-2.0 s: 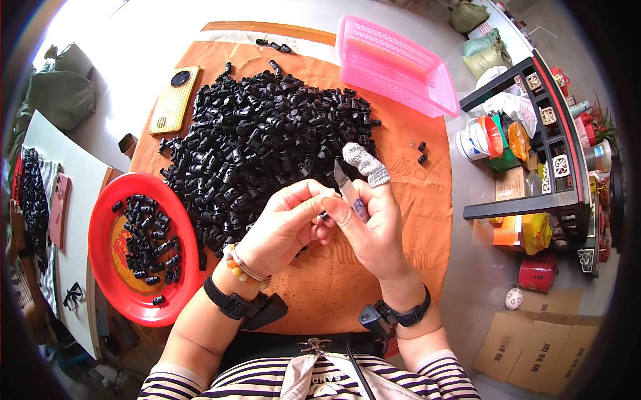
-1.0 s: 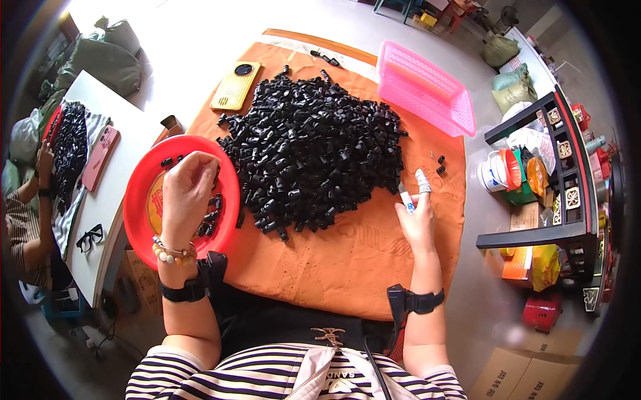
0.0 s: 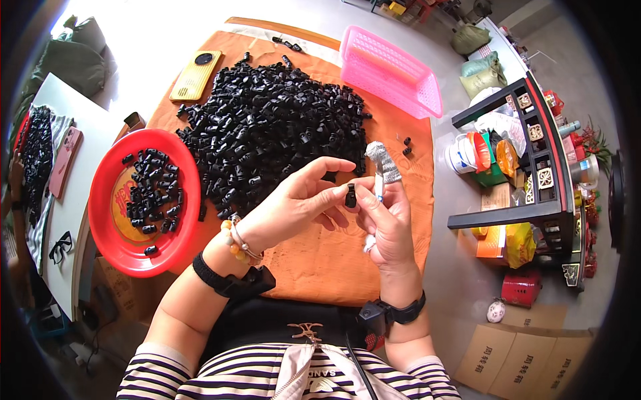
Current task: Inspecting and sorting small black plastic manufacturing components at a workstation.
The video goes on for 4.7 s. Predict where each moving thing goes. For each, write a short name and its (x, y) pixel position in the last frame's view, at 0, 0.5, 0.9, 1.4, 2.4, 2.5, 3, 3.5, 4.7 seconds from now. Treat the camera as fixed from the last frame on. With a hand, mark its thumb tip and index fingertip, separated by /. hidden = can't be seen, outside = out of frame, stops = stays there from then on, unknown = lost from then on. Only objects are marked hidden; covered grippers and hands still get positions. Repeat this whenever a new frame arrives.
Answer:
small knife with blue-and-white handle: (379, 192) (372, 182) (364, 175) (347, 175) (340, 193) (340, 193) (341, 194) (341, 196) (341, 199)
small black plastic component: (351, 196) (343, 188) (338, 186) (325, 176) (327, 186) (327, 186) (328, 188) stops
left hand: (346, 189)/(354, 174) (332, 175)/(351, 166) (324, 169)/(341, 160) (313, 158)/(330, 154) (314, 165)/(328, 163) (314, 165)/(328, 164) stops
right hand: (361, 189)/(360, 181) (358, 176)/(355, 162) (348, 172)/(344, 162) (346, 180)/(346, 161) (332, 200)/(332, 174) (333, 201)/(332, 175) (333, 202)/(333, 176) (335, 202)/(333, 178) (335, 205)/(334, 182)

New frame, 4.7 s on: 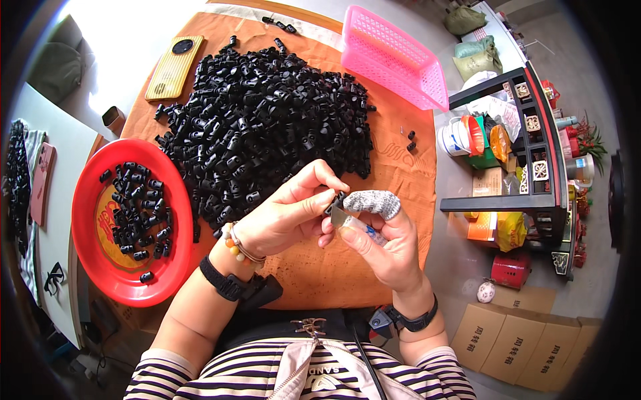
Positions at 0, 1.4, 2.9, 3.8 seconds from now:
small knife with blue-and-white handle: (357, 225) (347, 211) (344, 216) (343, 219)
right hand: (349, 231)/(349, 206) (358, 214)/(361, 177) (348, 224)/(348, 200) (348, 226)/(350, 200)

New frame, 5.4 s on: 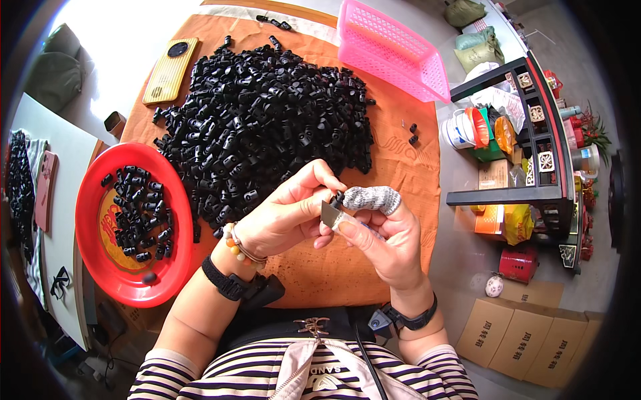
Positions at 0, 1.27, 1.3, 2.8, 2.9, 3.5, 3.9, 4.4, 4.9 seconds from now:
small knife with blue-and-white handle: (343, 222) (379, 190) (376, 190) (344, 179) (344, 180) (376, 188) (364, 190) (364, 192) (357, 193)
small black plastic component: hidden hidden hidden hidden hidden (352, 187) (332, 192) (328, 190) (325, 182)
left hand: (323, 192)/(335, 188) (327, 187)/(342, 190) (328, 187)/(342, 189) (241, 193)/(241, 191) (287, 191)/(283, 188) (330, 172)/(331, 178) (325, 170)/(336, 186) (320, 171)/(335, 180) (317, 171)/(335, 176)
right hand: (349, 228)/(349, 202) (356, 189)/(368, 149) (351, 192)/(363, 151) (335, 186)/(346, 154) (334, 184)/(347, 153) (353, 196)/(372, 158) (343, 200)/(357, 152) (341, 196)/(350, 157) (346, 200)/(370, 149)

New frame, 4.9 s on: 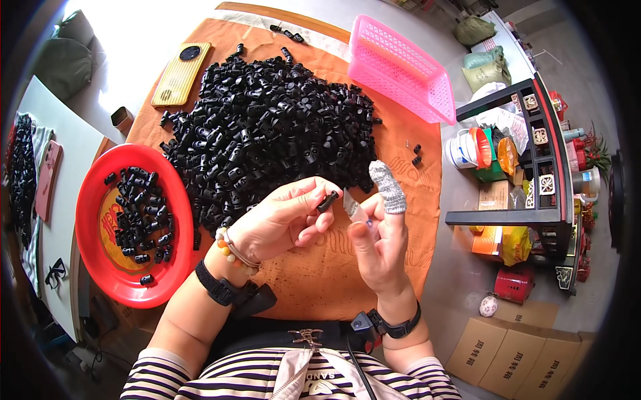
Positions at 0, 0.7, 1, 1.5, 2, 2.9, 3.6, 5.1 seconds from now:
small knife with blue-and-white handle: (359, 214) (346, 226) (346, 226) (348, 228) (346, 225) (340, 215) stops
left hand: (321, 190)/(338, 196) (322, 197)/(335, 195) (323, 196)/(333, 195) (320, 185)/(330, 190) (318, 187)/(323, 192) (316, 187)/(324, 186) (314, 189)/(320, 188) (317, 186)/(316, 186)
right hand: (346, 221)/(374, 172) (334, 226)/(361, 176) (333, 227)/(361, 175) (336, 232)/(364, 179) (332, 228)/(360, 177) (329, 216)/(337, 183) (330, 219)/(340, 192) (338, 216)/(338, 194)

